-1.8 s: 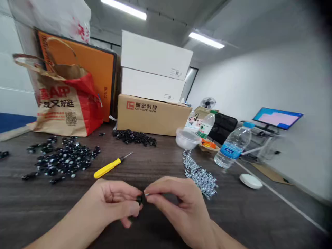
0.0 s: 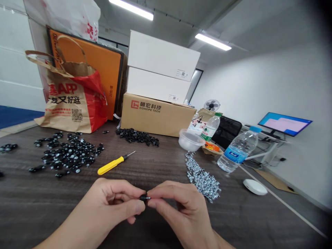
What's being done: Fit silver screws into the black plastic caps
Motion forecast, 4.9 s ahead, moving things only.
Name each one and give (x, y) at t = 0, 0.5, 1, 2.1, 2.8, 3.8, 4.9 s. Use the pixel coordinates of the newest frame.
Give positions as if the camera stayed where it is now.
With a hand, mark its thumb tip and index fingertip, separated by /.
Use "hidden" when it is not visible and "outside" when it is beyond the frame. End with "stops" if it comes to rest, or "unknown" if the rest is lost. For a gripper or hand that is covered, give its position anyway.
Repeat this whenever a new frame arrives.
black plastic cap: (143, 199) (144, 201) (145, 200) (146, 211) (146, 205) (146, 210) (145, 209)
small silver screw: (148, 198) (149, 200) (149, 200) hidden (151, 204) hidden hidden
left hand: (145, 203)/(145, 197) (146, 206)/(147, 202) (147, 206)/(148, 202) (148, 215)/(158, 223) (148, 207)/(156, 212) (144, 213)/(156, 216) unknown
right hand: (148, 200)/(144, 201) (145, 203)/(145, 202) (146, 203)/(146, 202) (151, 202)/(151, 221) (147, 212)/(151, 215) (148, 201)/(154, 230) (147, 209)/(155, 225)

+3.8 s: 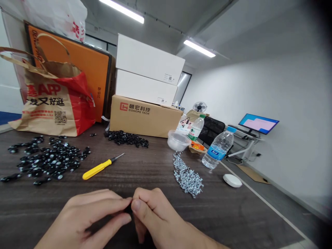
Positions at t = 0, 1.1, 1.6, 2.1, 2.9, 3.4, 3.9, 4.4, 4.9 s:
right hand: (131, 200)/(138, 226) (130, 207)/(138, 222) (142, 181)/(149, 214) (172, 161)/(177, 162) (144, 177)/(151, 177) (139, 191)/(136, 192) (133, 204)/(132, 201) (132, 208)/(128, 206) (133, 204)/(127, 204)

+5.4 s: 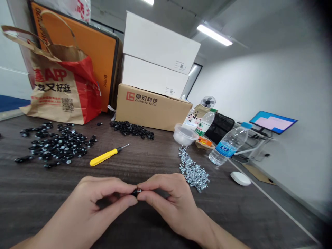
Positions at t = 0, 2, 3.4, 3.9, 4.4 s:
black plastic cap: (135, 193) (135, 202) (134, 198) stops
left hand: (138, 196)/(140, 197) (134, 209)/(132, 209) (137, 203)/(130, 211) unknown
right hand: (137, 195)/(134, 192) (139, 195)/(148, 211) (136, 201)/(143, 203) (137, 199)/(142, 204) (139, 194)/(146, 204)

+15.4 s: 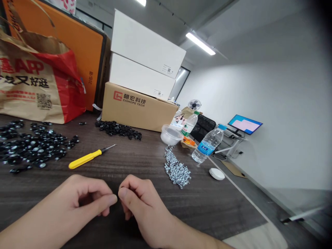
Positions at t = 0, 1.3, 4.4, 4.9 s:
left hand: (116, 196)/(106, 217) (117, 194)/(111, 208) unknown
right hand: (118, 189)/(123, 204) (119, 189)/(120, 204) (174, 134)/(166, 136) (154, 155)/(152, 154)

